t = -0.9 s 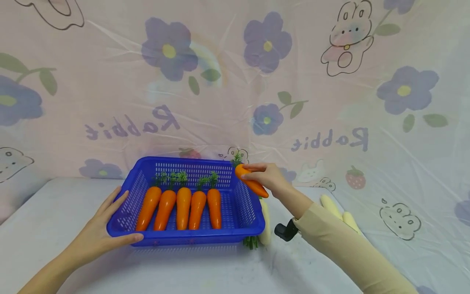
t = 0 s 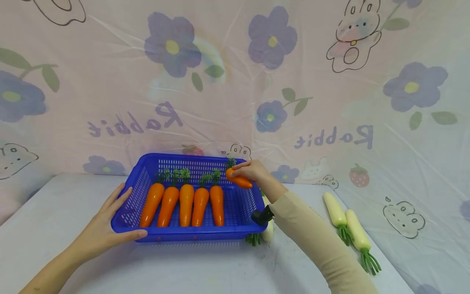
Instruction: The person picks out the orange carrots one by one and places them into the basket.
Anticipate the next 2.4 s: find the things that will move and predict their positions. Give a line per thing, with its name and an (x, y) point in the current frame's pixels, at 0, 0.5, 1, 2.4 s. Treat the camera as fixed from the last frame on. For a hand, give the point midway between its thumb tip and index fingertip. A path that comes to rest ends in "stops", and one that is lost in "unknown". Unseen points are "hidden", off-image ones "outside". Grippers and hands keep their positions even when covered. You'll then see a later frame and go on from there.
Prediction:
orange carrot with green leaves: (239, 178) (232, 194) (230, 203) (236, 205)
left hand: (137, 209) (137, 209) (138, 210) (123, 196)
right hand: (233, 172) (228, 183) (227, 188) (233, 172)

